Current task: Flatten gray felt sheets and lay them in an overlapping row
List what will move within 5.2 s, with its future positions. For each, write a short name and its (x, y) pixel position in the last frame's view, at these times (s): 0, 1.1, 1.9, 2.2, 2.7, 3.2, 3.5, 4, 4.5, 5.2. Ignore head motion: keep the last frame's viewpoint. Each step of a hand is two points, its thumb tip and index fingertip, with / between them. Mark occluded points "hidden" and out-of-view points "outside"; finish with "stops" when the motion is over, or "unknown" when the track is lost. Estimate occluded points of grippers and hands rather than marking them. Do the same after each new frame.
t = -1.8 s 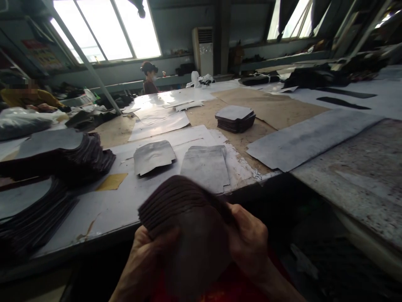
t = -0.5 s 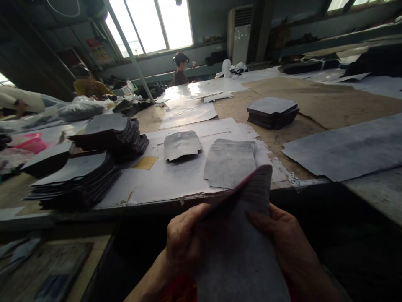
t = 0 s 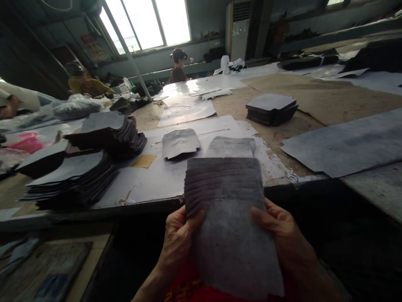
fanned stack of gray felt sheets: (231, 225) (229, 221) (226, 226) (236, 224) (231, 223) (224, 213) (192, 212) (159, 217) (162, 215) (158, 215)
left hand: (205, 211)/(206, 205) (216, 214)/(213, 207) (217, 220)/(212, 211) (221, 216)/(219, 206) (218, 209)/(215, 209) (213, 206)/(213, 201) (180, 207)/(181, 207) (149, 209)/(151, 211) (147, 209)/(151, 210) (145, 209)/(149, 209)
right hand: (247, 209)/(239, 201) (248, 208)/(244, 206) (245, 217)/(245, 211) (247, 214)/(245, 206) (247, 205)/(246, 196) (240, 198)/(240, 191) (209, 192)/(210, 184) (181, 181)/(176, 169) (175, 174)/(175, 170) (177, 171)/(176, 175)

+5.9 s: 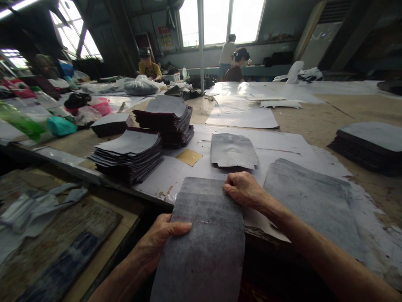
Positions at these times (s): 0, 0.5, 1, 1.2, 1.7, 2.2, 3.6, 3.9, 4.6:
fanned stack of gray felt sheets: (202, 237) (202, 241) (201, 247) (200, 247) (205, 254) (205, 262) hidden hidden hidden
left hand: (193, 226)/(193, 224) (193, 228)/(193, 225) (192, 228)/(191, 225) (192, 229)/(188, 226) (193, 243)/(189, 243) (195, 251)/(187, 241) unknown
right hand: (229, 186)/(226, 191) (229, 186)/(227, 184) (248, 224)/(246, 219) (248, 251)/(249, 245) (233, 242)/(229, 247) (233, 248)/(230, 251) unknown

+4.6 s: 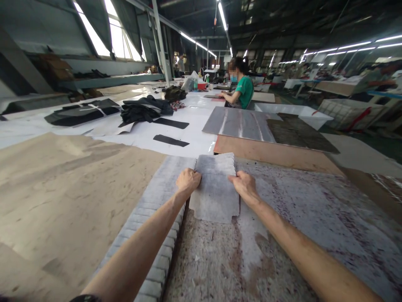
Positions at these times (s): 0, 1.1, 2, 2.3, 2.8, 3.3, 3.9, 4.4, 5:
right hand: (230, 177)/(232, 182) (227, 178)/(229, 181) (226, 174)/(227, 164) (226, 174)/(227, 168) (228, 173)/(228, 175) (229, 174)/(229, 175) (229, 172)/(231, 171) (220, 178)/(223, 174) (224, 175)/(227, 176)

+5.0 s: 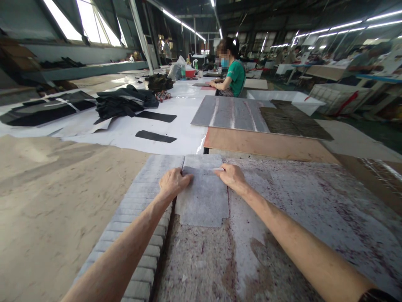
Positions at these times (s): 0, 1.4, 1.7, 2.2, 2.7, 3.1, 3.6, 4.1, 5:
left hand: (190, 175)/(184, 178) (185, 181)/(184, 177) (186, 182)/(182, 179) (183, 178)/(181, 181) (181, 180)/(181, 182) (181, 179)/(181, 180) (214, 203)/(207, 182) unknown
right hand: (215, 172)/(218, 173) (218, 178)/(219, 172) (217, 179)/(217, 175) (221, 179)/(221, 180) (221, 181)/(221, 180) (220, 181)/(221, 181) (221, 181)/(221, 181) (219, 179)/(219, 172) (219, 180)/(223, 183)

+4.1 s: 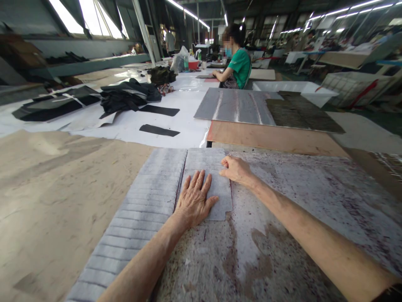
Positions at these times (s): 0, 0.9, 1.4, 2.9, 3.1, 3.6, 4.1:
right hand: (223, 173)/(222, 165) (222, 173)/(226, 176) (206, 185)/(208, 169) (203, 190)/(209, 172) (203, 190)/(209, 172) unknown

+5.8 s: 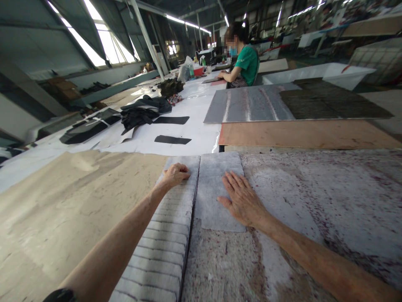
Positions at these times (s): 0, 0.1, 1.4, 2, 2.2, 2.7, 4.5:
right hand: (219, 197)/(223, 178) (219, 198)/(223, 178) (219, 198)/(223, 178) (219, 197)/(223, 177) (221, 194)/(226, 175) outside/(158, 259) (179, 232)/(185, 231)

